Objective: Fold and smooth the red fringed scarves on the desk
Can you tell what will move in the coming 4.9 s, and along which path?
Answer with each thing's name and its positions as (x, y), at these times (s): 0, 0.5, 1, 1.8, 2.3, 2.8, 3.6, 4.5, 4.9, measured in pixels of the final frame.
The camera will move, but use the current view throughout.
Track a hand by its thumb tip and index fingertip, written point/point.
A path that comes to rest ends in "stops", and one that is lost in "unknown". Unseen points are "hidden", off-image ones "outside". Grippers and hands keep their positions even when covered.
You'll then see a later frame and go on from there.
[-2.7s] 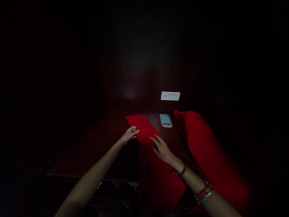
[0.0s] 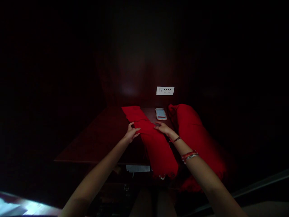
red fringed scarf: (151, 137) (150, 135) (149, 134) (150, 138) (152, 139) (151, 139) (151, 140) (145, 137) (144, 140)
left hand: (141, 128)/(135, 122) (135, 128)/(135, 127) (134, 125)/(130, 122) (138, 134)/(133, 130) (141, 142)/(136, 134) (139, 137)/(136, 129) (133, 123)/(126, 118) (142, 117)/(142, 116) (136, 114)/(135, 113)
right hand: (154, 128)/(153, 123) (154, 123)/(153, 119) (153, 119)/(153, 116) (162, 130)/(163, 125) (165, 141)/(161, 132) (162, 138)/(160, 127) (157, 127)/(157, 119) (153, 131)/(150, 127) (147, 114)/(148, 114)

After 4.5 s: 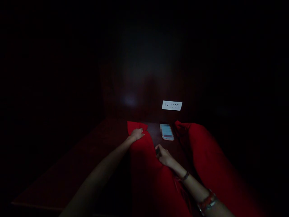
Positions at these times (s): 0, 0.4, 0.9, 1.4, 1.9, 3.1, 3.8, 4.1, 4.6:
red fringed scarf: (148, 163) (147, 168) (144, 161) (146, 162) (142, 171) (147, 175) (149, 176) (148, 176) (153, 179)
left hand: (145, 135)/(144, 134) (138, 131)/(137, 130) (135, 134)/(133, 129) (130, 130)/(132, 127) (131, 145)/(133, 140) (150, 133)/(151, 135) (157, 154)/(157, 146) (136, 140)/(135, 135) (129, 153)/(131, 151)
right hand: (159, 157)/(155, 150) (151, 132)/(152, 133) (147, 132)/(148, 125) (145, 133)/(146, 130) (147, 172)/(146, 159) (159, 169)/(155, 166) (161, 168)/(157, 168) (155, 163)/(158, 160) (159, 167)/(155, 161)

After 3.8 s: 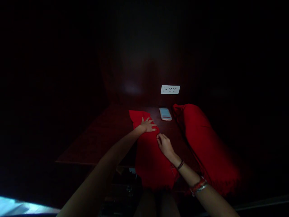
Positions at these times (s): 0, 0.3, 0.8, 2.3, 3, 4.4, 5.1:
red fringed scarf: (150, 146) (150, 145) (153, 147) (155, 147) stops
left hand: (157, 131)/(157, 125) (138, 120)/(138, 117) (133, 130)/(134, 129) (137, 119)/(137, 117) (152, 125)/(153, 125) (141, 128)/(142, 120) (148, 150)/(150, 138)
right hand: (159, 139)/(156, 139) (155, 136)/(157, 134) (158, 138)/(155, 135) (159, 138)/(156, 134) (160, 139)/(159, 137) (162, 137)/(159, 130) (158, 133)/(158, 132)

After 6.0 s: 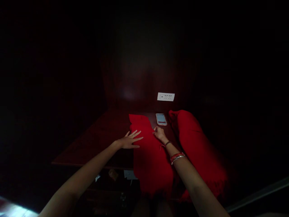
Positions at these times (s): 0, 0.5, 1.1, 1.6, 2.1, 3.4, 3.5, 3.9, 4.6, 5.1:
red fringed scarf: (149, 149) (148, 149) (149, 149) (146, 149) (147, 153) (142, 150) (142, 151) (144, 151) (143, 148) (142, 148)
left hand: (139, 148)/(143, 138) (137, 142)/(137, 133) (142, 144)/(143, 141) (139, 144)/(136, 145) (138, 149)/(136, 149) unknown
right hand: (154, 133)/(154, 131) (157, 138)/(159, 136) (159, 147)/(160, 147) (156, 146)/(157, 140) (161, 152)/(159, 142) (155, 147)/(154, 135) (155, 142)/(155, 132) (157, 149)/(157, 135) (135, 135)/(136, 126) (135, 136)/(135, 127)

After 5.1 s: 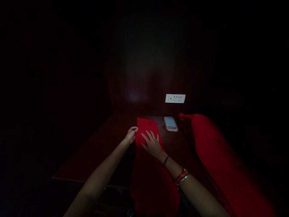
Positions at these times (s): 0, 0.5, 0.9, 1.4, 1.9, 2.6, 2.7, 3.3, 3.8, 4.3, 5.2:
red fringed scarf: (151, 159) (153, 160) (153, 153) (152, 152) (152, 150) (154, 153) (153, 153) (152, 148) (153, 148) (153, 155) (151, 164)
right hand: (142, 145)/(142, 134) (150, 136)/(150, 129) (150, 128)/(149, 126) (150, 125)/(149, 124) (152, 128)/(151, 129) (154, 130)/(152, 127) (154, 131)/(152, 128) (143, 126)/(143, 122) (150, 121)/(150, 118) (153, 128)/(155, 122) (166, 147)/(164, 140)

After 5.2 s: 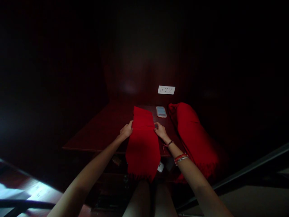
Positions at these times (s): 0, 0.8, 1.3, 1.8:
left hand: (133, 127)/(133, 120) (136, 122)/(133, 116) (139, 115)/(138, 113) (140, 109)/(140, 103)
right hand: (156, 128)/(155, 123) (151, 123)/(151, 118) (148, 118)/(148, 118) unknown

